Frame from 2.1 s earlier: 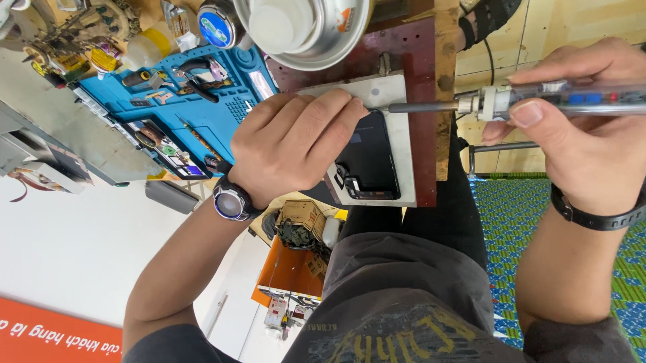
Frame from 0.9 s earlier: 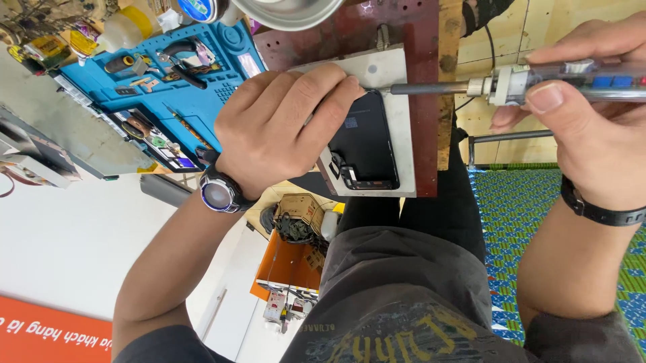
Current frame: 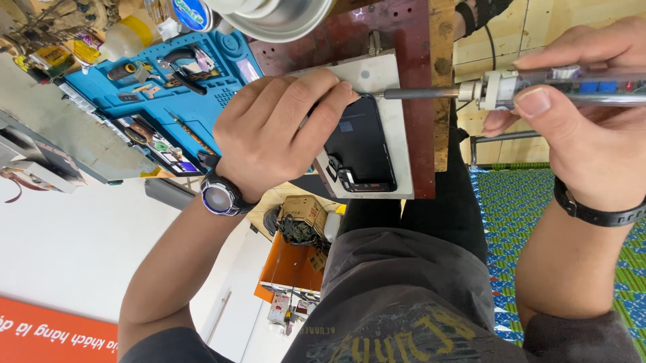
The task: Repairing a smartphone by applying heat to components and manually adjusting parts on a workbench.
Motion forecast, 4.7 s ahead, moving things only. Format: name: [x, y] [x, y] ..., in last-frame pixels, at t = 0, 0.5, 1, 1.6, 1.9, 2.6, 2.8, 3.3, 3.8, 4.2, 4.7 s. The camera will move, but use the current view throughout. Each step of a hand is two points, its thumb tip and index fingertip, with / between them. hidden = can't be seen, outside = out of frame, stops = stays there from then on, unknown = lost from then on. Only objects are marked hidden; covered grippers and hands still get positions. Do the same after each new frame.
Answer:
soldering iron with clear handle: [519, 90] [520, 91] [518, 99] [501, 119] [501, 128] [527, 143] [503, 150] [481, 152] stops
left hand: [350, 86]/[338, 90] [350, 85]/[338, 89] [354, 86]/[340, 90] [350, 89]/[334, 86] [352, 92]/[334, 90] [338, 95]/[328, 95] [337, 98]/[330, 97] [348, 100]/[330, 96] stops
right hand: [525, 88]/[532, 58] [525, 90]/[532, 61] [523, 98]/[530, 75] [502, 128]/[521, 100] [507, 138]/[523, 110] [531, 159]/[549, 129] [498, 167]/[522, 137] [477, 170]/[498, 141] [478, 169]/[502, 144] [476, 169]/[493, 139] [478, 171]/[492, 141]

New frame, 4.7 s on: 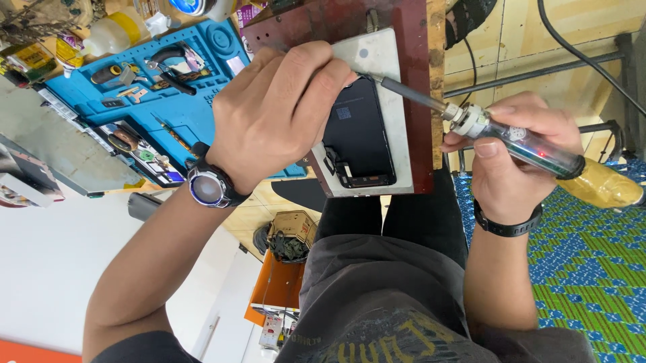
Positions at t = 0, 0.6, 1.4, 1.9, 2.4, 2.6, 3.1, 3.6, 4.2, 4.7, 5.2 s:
soldering iron with clear handle: [487, 127] [481, 133] [481, 141] [481, 143] [472, 143] [465, 141] [455, 146] stops
left hand: [350, 70]/[338, 66] [350, 69]/[340, 67] [348, 67]/[338, 65] [354, 68]/[342, 63] [361, 60]/[345, 52] [360, 57]/[346, 51] [366, 59]/[353, 48] [362, 48]/[349, 36] [354, 54]/[343, 44] [352, 55]/[355, 52] [358, 53]/[360, 45]
right hand: [487, 145]/[497, 117] [478, 149]/[493, 123] [478, 155]/[497, 132] [479, 158]/[497, 133] [469, 158]/[477, 134] [465, 151]/[472, 132] [449, 151]/[459, 136] [449, 152]/[462, 132] [453, 151]/[469, 135] [447, 150]/[465, 140] [446, 150]/[466, 137]

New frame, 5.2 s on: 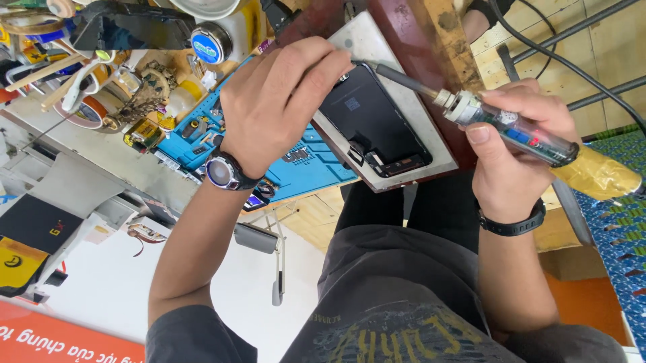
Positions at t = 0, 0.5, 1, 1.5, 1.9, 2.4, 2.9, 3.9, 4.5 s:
soldering iron with clear handle: [480, 114] [483, 114] [479, 115] [481, 120] [485, 122] [479, 125] [485, 135] stops
left hand: [342, 59]/[340, 52] [339, 51]/[342, 52] [338, 56]/[347, 52] [344, 59]/[341, 56] [332, 60]/[342, 57] [333, 60]/[340, 58] [332, 63]/[340, 60] stops
right hand: [474, 123]/[497, 103] [475, 125]/[489, 100] [470, 125]/[484, 102] [474, 129]/[491, 108] [478, 131]/[492, 110] [473, 133]/[485, 112] [478, 143]/[500, 125] stops

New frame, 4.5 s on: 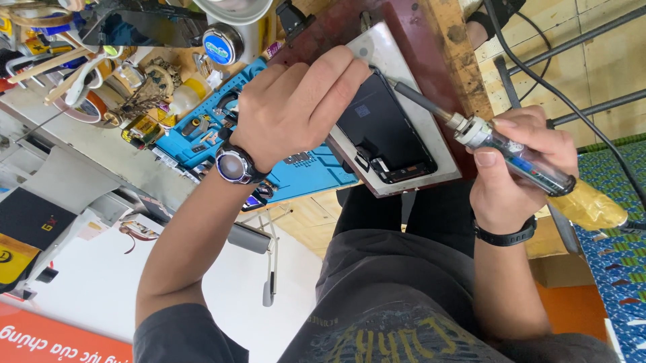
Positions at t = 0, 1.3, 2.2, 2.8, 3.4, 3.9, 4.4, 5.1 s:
soldering iron with clear handle: [491, 140] [471, 160] [474, 160] [537, 150] [585, 131] [569, 140] [539, 157] [583, 57]
small curved black plastic strip: hidden hidden hidden [338, 104] [350, 184] [275, 192] [308, 190] [314, 177]
left hand: [349, 69]/[355, 66] [362, 61]/[355, 63] [367, 62]/[381, 54] [325, 117]/[317, 113] [326, 204]/[351, 186] [271, 203]/[277, 192] [301, 196]/[306, 192] [279, 186]/[280, 186]
right hand: [483, 151]/[505, 131] [464, 175]/[480, 144] [473, 174]/[487, 144] [542, 177]/[565, 140] [601, 156]/[611, 116] [594, 164]/[603, 115] [551, 181]/[553, 140] [579, 73]/[599, 27]

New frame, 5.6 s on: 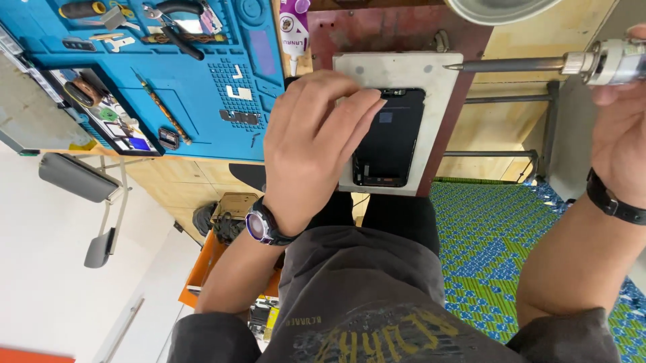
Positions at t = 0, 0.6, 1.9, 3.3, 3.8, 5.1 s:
soldering iron with clear handle: [621, 63] [595, 61] [527, 53] [534, 73] [601, 62] [582, 69]
left hand: [376, 96]/[371, 97] [398, 81]/[389, 86] [385, 85]/[382, 76] [378, 91]/[368, 89] [394, 79]/[390, 75] [386, 86]/[394, 78]
right hand: outside/[603, 88] [641, 62]/[596, 28] [541, 49]/[544, 12] [554, 63]/[579, 5] [640, 96]/[621, 38] [608, 73]/[575, 55]

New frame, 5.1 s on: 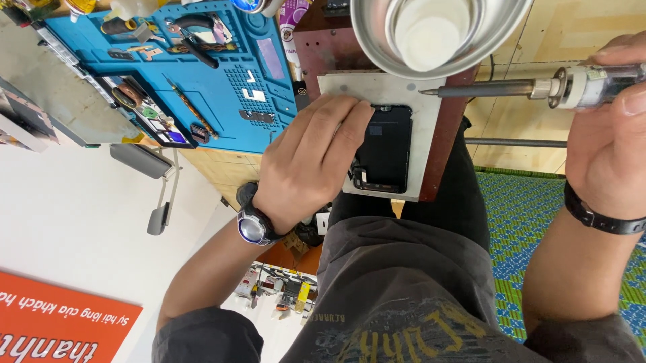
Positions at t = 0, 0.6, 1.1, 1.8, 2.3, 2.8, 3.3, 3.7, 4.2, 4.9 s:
soldering iron with clear handle: [604, 85] outside outside outside outside [614, 35] [574, 35] [572, 23] [598, 13] [573, 26]
left hand: [359, 115]/[366, 108] [329, 125]/[342, 130] [313, 127]/[326, 140] [324, 142]/[329, 133] [320, 139]/[325, 125] [379, 185]/[387, 145] [383, 168]/[364, 119] [379, 168]/[374, 113] [324, 126]/[311, 133] [344, 136]/[317, 145]
right hand: [629, 93]/[600, 66] outside outside outside outside outside [603, 51]/outside [601, 35]/outside [640, 17]/outside [598, 33]/[571, 1]

